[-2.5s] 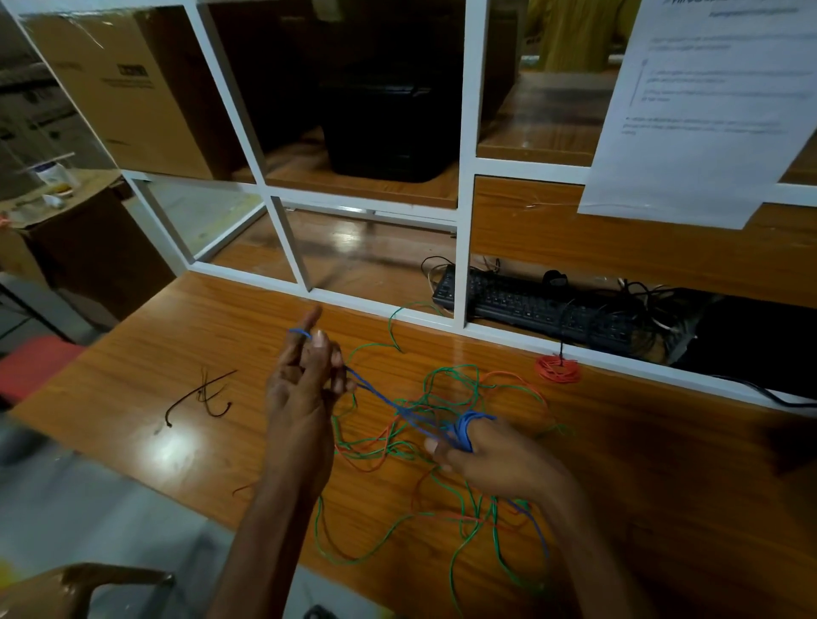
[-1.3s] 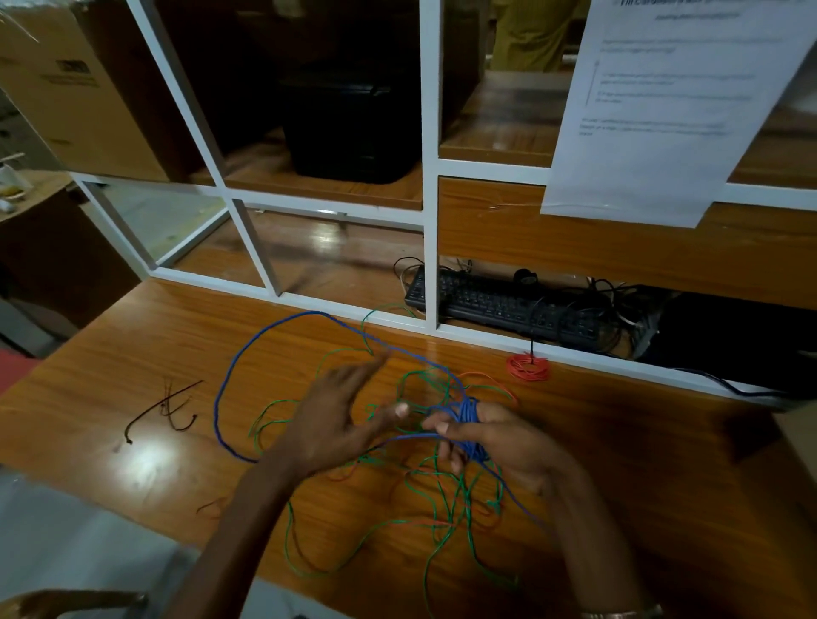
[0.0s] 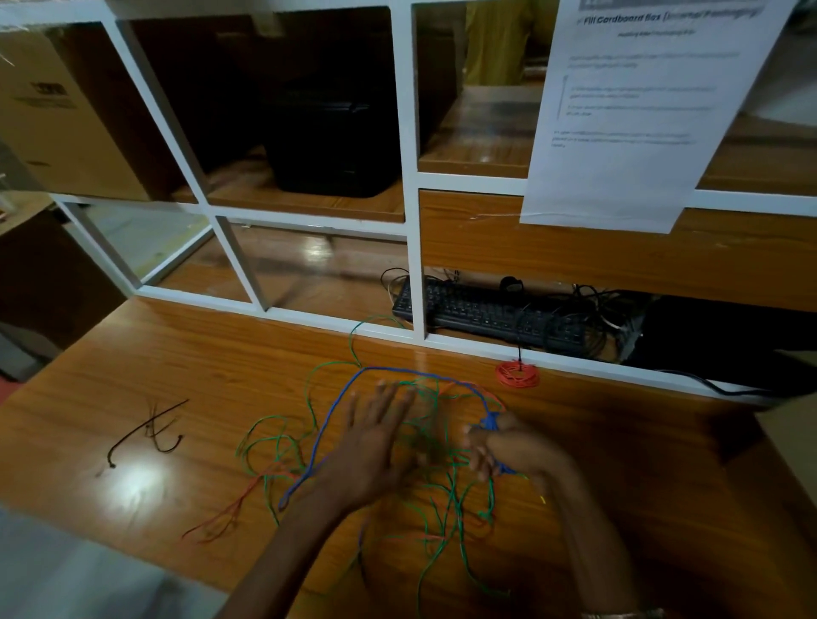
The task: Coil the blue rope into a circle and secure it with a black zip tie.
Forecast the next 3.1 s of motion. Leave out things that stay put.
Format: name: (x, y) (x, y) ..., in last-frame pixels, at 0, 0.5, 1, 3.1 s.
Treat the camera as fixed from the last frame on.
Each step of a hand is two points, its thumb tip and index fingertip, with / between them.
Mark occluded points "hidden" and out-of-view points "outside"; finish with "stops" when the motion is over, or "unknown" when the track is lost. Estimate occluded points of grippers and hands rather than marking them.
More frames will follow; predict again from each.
blue rope: (492, 431) (464, 436) (513, 354) (486, 382)
left hand: (430, 456)/(413, 387) (393, 363)/(419, 378) (378, 405)/(382, 418) (377, 369)/(376, 393)
right hand: (463, 432)/(468, 448) (432, 435)/(437, 471) (532, 324)/(486, 308) (517, 343)/(470, 353)

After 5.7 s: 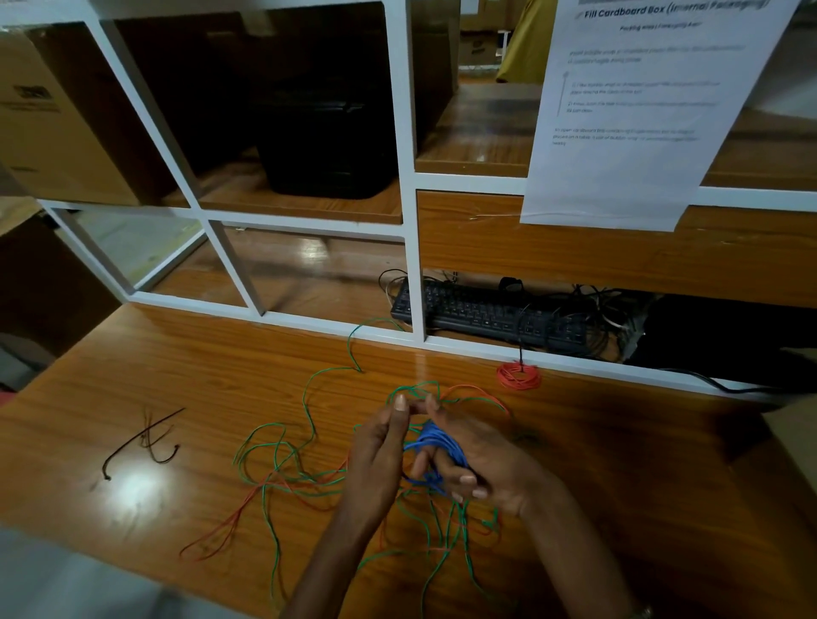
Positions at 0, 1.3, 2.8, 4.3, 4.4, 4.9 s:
blue rope: (439, 449) (415, 458) (456, 504) (452, 618) outside (426, 572)
black zip tie: hidden (614, 530) (614, 530) (598, 568) (595, 569) (574, 522)
left hand: (400, 396)/(434, 406) (388, 398)/(395, 449) (435, 454)/(471, 469) (417, 559)/(440, 586) (416, 563)/(436, 598) (382, 524)/(414, 561)
right hand: (427, 397)/(401, 440) (394, 387)/(392, 437) (446, 461)/(439, 428) (603, 547)/(602, 529) (595, 553)/(596, 533) (561, 519)/(575, 521)

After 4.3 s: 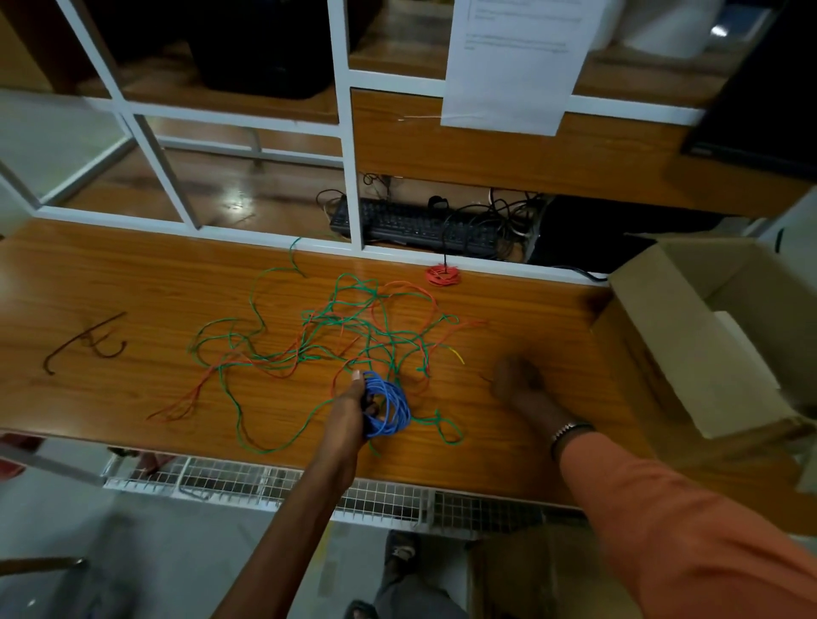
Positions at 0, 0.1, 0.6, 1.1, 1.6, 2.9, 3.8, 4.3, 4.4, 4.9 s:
blue rope: (387, 406) (387, 408) (367, 378) (376, 299) (389, 276) (392, 254) (388, 261) (386, 280) (385, 281) (374, 265)
black zip tie: (492, 380) (489, 380) (474, 341) (391, 303) (398, 268) (378, 224) (375, 226) (380, 237) (380, 235) (370, 226)
left hand: (360, 374)/(378, 385) (360, 375)/(375, 389) (332, 350)/(358, 372) (350, 273)/(356, 290) (370, 274)/(383, 293) (379, 252)/(384, 250) (379, 261)/(382, 257) (380, 274)/(382, 268) (379, 274)/(380, 268) (371, 264)/(380, 258)
right hand: (499, 378)/(499, 370) (492, 383)/(495, 373) (469, 358)/(478, 357) (389, 326)/(387, 322) (389, 293)/(402, 282) (388, 257)/(401, 234) (385, 254)/(401, 248) (391, 261)/(386, 254) (388, 261)/(385, 255) (378, 253)/(378, 248)

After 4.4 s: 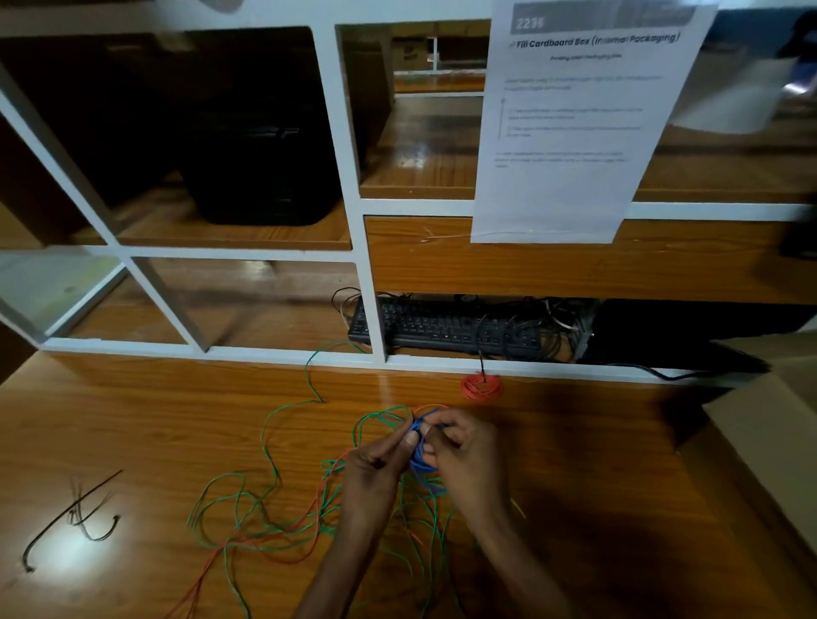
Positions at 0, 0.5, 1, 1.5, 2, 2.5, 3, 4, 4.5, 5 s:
blue rope: (423, 452) (407, 435) (402, 438) (400, 442) (405, 451) (404, 446) (397, 453) (383, 463) (387, 462) (384, 489)
black zip tie: (415, 420) (401, 415) (394, 408) (391, 409) (395, 418) (399, 424) (394, 429) (381, 437) (384, 441) (378, 449)
left hand: (414, 441)/(414, 424) (403, 433)/(414, 417) (393, 425)/(395, 411) (389, 422)/(389, 407) (390, 431)/(391, 417) (394, 433)/(399, 419) (387, 435)/(389, 423) (373, 446)/(382, 433) (376, 448)/(383, 437) (369, 456)/(377, 442)
right hand: (425, 426)/(420, 424) (412, 420)/(412, 416) (398, 421)/(399, 414) (395, 414)/(393, 414) (400, 417)/(395, 418) (402, 426)/(399, 427) (398, 433)/(397, 432) (383, 446)/(383, 443) (387, 453)/(389, 447) (378, 451)/(386, 427)

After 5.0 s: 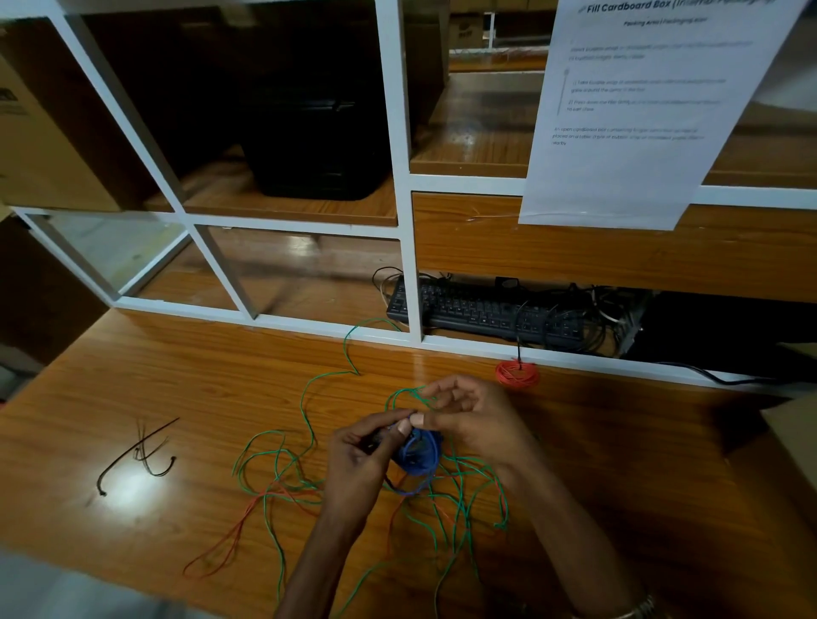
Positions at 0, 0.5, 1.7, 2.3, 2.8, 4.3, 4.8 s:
blue rope: (416, 456) (411, 457) (394, 465) (399, 462) (400, 453) (450, 470) (521, 417)
black zip tie: (412, 417) (402, 410) (374, 413) (384, 404) (390, 390) (429, 426) (519, 389)
left hand: (403, 424)/(412, 411) (401, 423)/(406, 403) (379, 420)/(387, 414) (386, 419)/(395, 413) (387, 414)/(391, 408) (419, 440)/(420, 438) (476, 468)/(470, 456)
right hand: (413, 419)/(422, 398) (411, 410)/(412, 402) (391, 410)/(386, 397) (396, 400)/(398, 397) (398, 386)/(400, 384) (440, 441)/(437, 433) unknown

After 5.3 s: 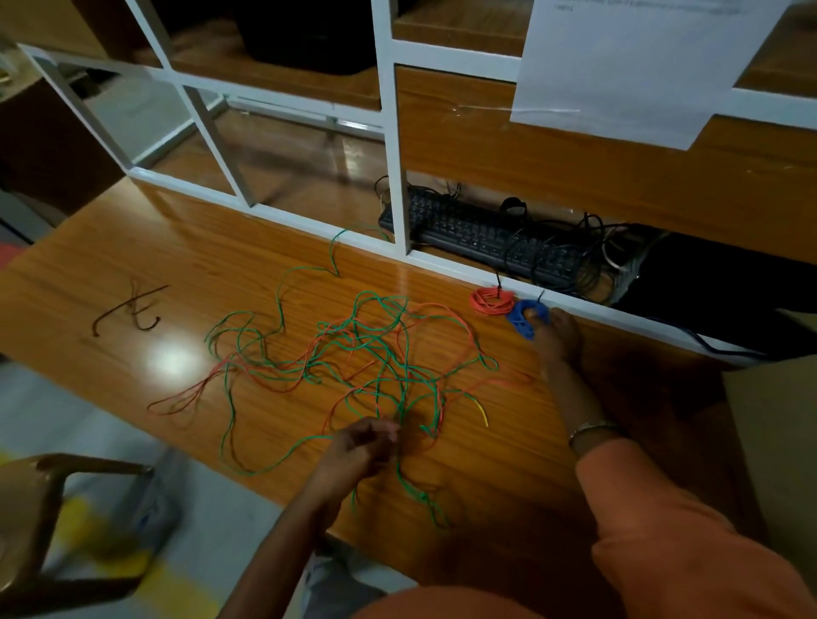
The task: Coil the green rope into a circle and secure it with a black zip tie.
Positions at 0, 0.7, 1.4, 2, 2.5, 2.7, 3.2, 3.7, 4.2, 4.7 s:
green rope: (357, 357) (357, 357) (350, 363) (350, 351) (349, 347) (345, 345) (360, 348) (352, 344) (371, 345) (351, 342)
left hand: (392, 445)/(399, 433) (369, 458)/(349, 459) (364, 469)/(355, 466) (380, 399)/(376, 389) (396, 351)/(403, 329) (380, 329)/(408, 328) (435, 342)/(432, 380) (416, 320)/(396, 354) (392, 323)/(375, 356) (432, 328)/(436, 329)
right hand: (526, 312)/(534, 316) (450, 361)/(450, 355) (411, 371)/(409, 369) (406, 350)/(404, 383) (384, 381)/(373, 390) (401, 374)/(379, 397) (514, 258)/(514, 231) (411, 370)/(398, 371) (474, 271)/(463, 295) (438, 338)/(423, 323)

